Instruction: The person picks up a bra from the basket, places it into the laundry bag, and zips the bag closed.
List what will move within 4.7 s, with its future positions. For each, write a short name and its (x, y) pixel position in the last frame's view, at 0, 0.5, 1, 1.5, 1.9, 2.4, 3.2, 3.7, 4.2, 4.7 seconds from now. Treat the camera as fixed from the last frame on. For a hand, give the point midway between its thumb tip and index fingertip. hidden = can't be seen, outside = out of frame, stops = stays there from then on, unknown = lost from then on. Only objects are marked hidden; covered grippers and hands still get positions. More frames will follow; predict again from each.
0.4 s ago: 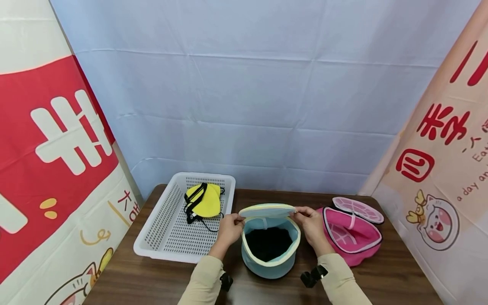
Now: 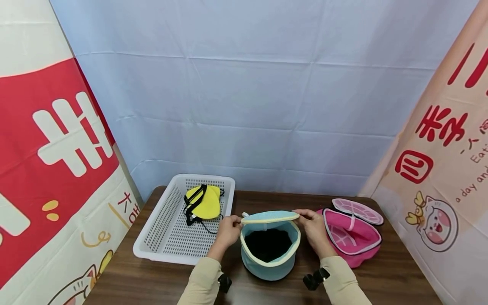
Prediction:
left hand: (249, 223) (248, 223) (249, 224) (251, 223) (251, 225) (251, 225) (251, 224) (250, 226) (251, 222) (258, 214)

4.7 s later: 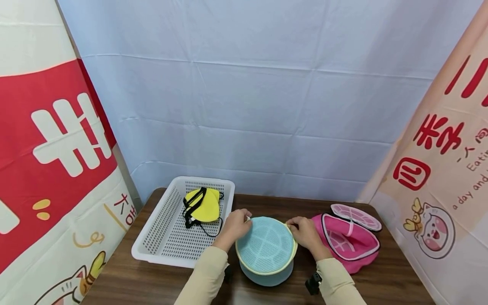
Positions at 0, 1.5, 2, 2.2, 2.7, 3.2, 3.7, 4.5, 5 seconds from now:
left hand: (257, 218) (262, 223) (257, 222) (256, 222) (256, 222) (246, 218) (247, 219) (248, 218) (251, 221)
right hand: (293, 224) (292, 223) (291, 225) (293, 226) (295, 228) (298, 231) (299, 231) stops

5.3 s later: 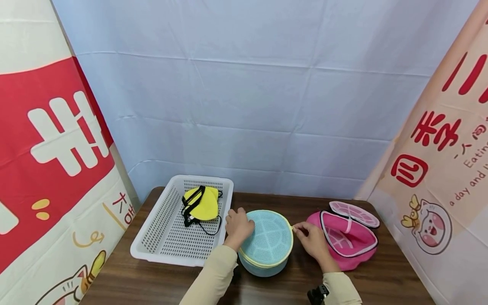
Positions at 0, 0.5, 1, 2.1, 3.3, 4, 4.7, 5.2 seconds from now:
left hand: (253, 217) (261, 208) (264, 209) (261, 214) (252, 215) (247, 213) (251, 216) (257, 208)

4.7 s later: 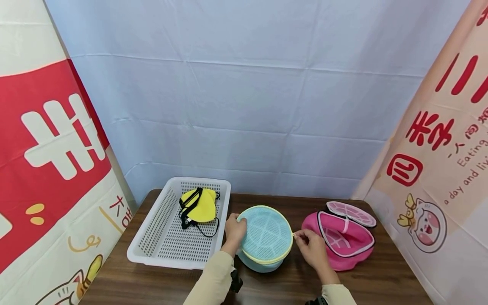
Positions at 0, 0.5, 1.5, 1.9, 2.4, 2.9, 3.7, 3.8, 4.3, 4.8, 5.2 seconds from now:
left hand: (249, 217) (255, 209) (260, 210) (259, 210) (256, 212) (247, 214) (245, 216) (246, 216) (253, 211) (260, 205) (260, 205)

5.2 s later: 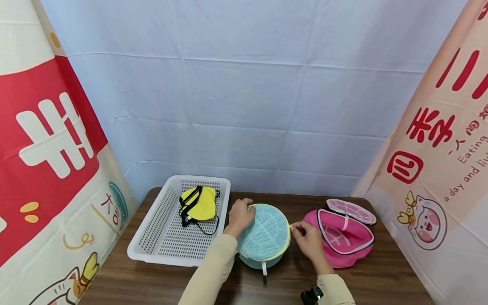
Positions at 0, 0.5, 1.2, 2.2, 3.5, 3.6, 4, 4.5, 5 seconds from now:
left hand: (260, 203) (263, 207) (259, 207) (254, 210) (252, 209) (252, 207) (259, 203) (263, 203) (266, 203)

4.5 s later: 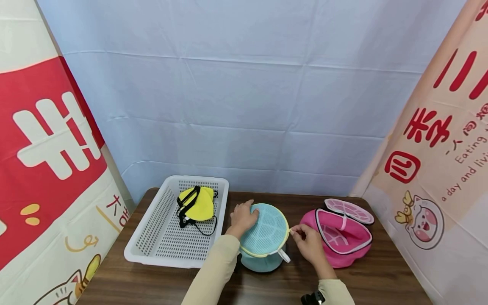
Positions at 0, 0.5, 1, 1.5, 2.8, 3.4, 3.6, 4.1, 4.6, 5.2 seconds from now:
left hand: (261, 204) (264, 203) (263, 206) (260, 207) (246, 207) (246, 209) (248, 209) (250, 212) (254, 215) (246, 217)

